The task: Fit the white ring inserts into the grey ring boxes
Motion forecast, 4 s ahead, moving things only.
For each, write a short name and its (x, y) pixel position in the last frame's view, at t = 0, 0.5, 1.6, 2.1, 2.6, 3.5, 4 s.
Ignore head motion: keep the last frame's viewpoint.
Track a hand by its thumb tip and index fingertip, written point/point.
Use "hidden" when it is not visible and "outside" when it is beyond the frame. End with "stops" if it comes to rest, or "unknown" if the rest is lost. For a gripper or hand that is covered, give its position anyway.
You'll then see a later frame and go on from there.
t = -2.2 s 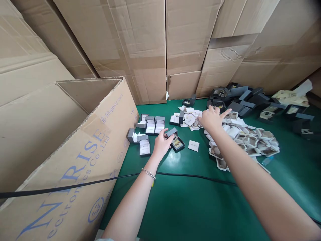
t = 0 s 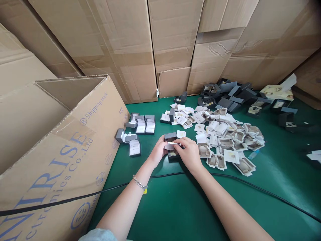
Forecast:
grey hinged ring box: (172, 145) (174, 144) (176, 144) (176, 143) (174, 143) (168, 142) (167, 141)
white lining card: (170, 146) (173, 143) (177, 143) (174, 144) (172, 143) (168, 141) (167, 139)
left hand: (168, 142)/(173, 136) (172, 147)/(173, 136) (173, 148)/(172, 135) (175, 148)/(173, 135) (172, 149)/(170, 132) (172, 143)/(171, 138) (170, 142)/(171, 138)
right hand: (176, 143)/(172, 144) (180, 141)/(175, 140) (183, 140)/(181, 143) (178, 143)/(178, 143) (177, 145)/(179, 146) (173, 147)/(169, 140) (176, 150)/(168, 143)

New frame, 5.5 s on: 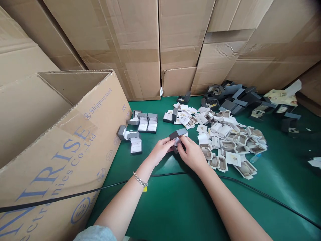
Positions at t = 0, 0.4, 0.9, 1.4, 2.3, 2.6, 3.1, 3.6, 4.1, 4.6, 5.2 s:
grey hinged ring box: (178, 139) (175, 140) (169, 143) (172, 141) (166, 135) (167, 136) (168, 140) (167, 138) (166, 136) (169, 137) (171, 137)
white lining card: (177, 141) (175, 142) (171, 143) (174, 141) (167, 133) (168, 135) (171, 138) (169, 138) (168, 136) (170, 137) (171, 139)
white lining card: (185, 134) (185, 134) (185, 134) (185, 134) (185, 134) (185, 134) (185, 134) (185, 134) (183, 131) (178, 132) (174, 134)
left hand: (175, 141)/(179, 139) (172, 139)/(168, 129) (168, 136)/(169, 138) (170, 136)/(170, 132) (169, 135)/(166, 132) (171, 136)/(167, 131) (170, 134)/(169, 136) (168, 132)/(169, 131) (171, 134)/(170, 131) (172, 140)/(172, 131) (172, 139)/(172, 131)
right hand: (179, 144)/(175, 139) (180, 145)/(173, 136) (176, 146)/(172, 140) (175, 146)/(173, 138) (172, 138)/(170, 130) (174, 139)/(174, 130) (175, 143)/(175, 133) (176, 135)/(178, 127) (183, 131)/(185, 131) (182, 136)/(181, 132) (180, 133)/(179, 133)

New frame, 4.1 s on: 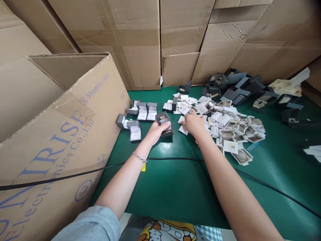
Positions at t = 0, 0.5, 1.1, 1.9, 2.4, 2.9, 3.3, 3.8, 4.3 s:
grey hinged ring box: (165, 125) (167, 126) (170, 127) (172, 128) stops
white lining card: (182, 120) (177, 120) (173, 122) (171, 125) (171, 126) (171, 126) (173, 126) (171, 124) (170, 122)
left hand: (170, 123)/(169, 120) (170, 128)/(170, 121) (171, 128)/(170, 120) (173, 131)/(173, 123) (174, 130)/(173, 124) (173, 131)/(173, 123) (172, 132)/(173, 123) (171, 132)/(172, 124) (170, 130)/(170, 122)
right hand: (182, 121)/(184, 121) (180, 124)/(180, 120) (179, 120)/(178, 121) (178, 126)/(174, 125) (175, 129)/(173, 126) (174, 128)/(172, 123) (179, 126)/(175, 123) (181, 131)/(170, 122) (193, 123)/(184, 118)

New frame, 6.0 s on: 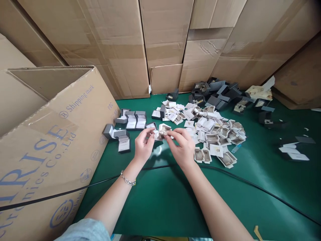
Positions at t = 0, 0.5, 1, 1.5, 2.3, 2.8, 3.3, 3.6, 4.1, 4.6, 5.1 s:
grey hinged ring box: (152, 129) (152, 129) (152, 129) (152, 129) (152, 129) (152, 129) (152, 129) (152, 129) (152, 129) (153, 134) (158, 136)
white ring insert: (162, 132) (164, 133) (160, 134) (156, 134) (160, 139) (157, 141) (157, 139) (157, 139) (159, 139) (171, 132) (166, 132)
white lining card: (151, 127) (151, 127) (151, 127) (151, 127) (151, 127) (151, 127) (151, 127) (151, 127) (151, 127) (151, 128) (157, 131)
left hand: (152, 133)/(154, 129) (162, 138)/(161, 132) (161, 140)/(160, 132) (160, 138)/(158, 132) (153, 131)/(156, 139) (150, 134)/(163, 135) (152, 133)/(159, 133) (152, 134)/(160, 134) (156, 134)/(162, 136) (160, 139)/(147, 122) (166, 148)/(148, 122)
right hand: (168, 135)/(166, 133) (170, 133)/(166, 133) (170, 140)/(160, 134) (165, 142)/(160, 137) (157, 144)/(160, 133) (152, 150)/(157, 132) (155, 148)/(158, 128) (156, 148)/(156, 133) (158, 145)/(157, 137) (173, 128)/(177, 120) (166, 134)/(170, 126)

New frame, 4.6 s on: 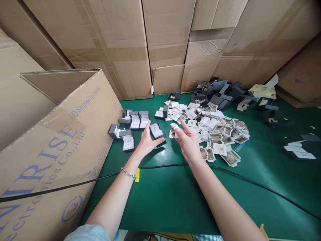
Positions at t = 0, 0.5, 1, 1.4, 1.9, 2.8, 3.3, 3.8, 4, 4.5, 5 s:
grey hinged ring box: (157, 133) (163, 134) (166, 135) (165, 133) (166, 131) (164, 131) (164, 133) (164, 133) stops
white ring insert: (175, 131) (170, 131) (168, 134) (166, 136) (165, 135) (164, 135) (165, 137) (164, 137) (165, 136) stops
white lining card: (155, 128) (161, 130) (164, 129) hidden hidden hidden (162, 131) (164, 129) stops
left hand: (163, 138)/(151, 122) (170, 147)/(152, 121) (172, 144)/(155, 124) (169, 140)/(157, 124) (168, 138)/(159, 124) (165, 140)/(156, 124) (170, 141)/(154, 122) (167, 142)/(155, 123) (167, 140)/(165, 131) stops
right hand: (176, 127)/(180, 120) (170, 133)/(173, 125) (166, 137)/(168, 130) (164, 139)/(164, 132) (165, 139)/(162, 135) (164, 141)/(161, 137) (173, 135)/(169, 130) (174, 137)/(170, 137) (174, 137)/(169, 136) (170, 139)/(166, 134) (170, 140)/(169, 130)

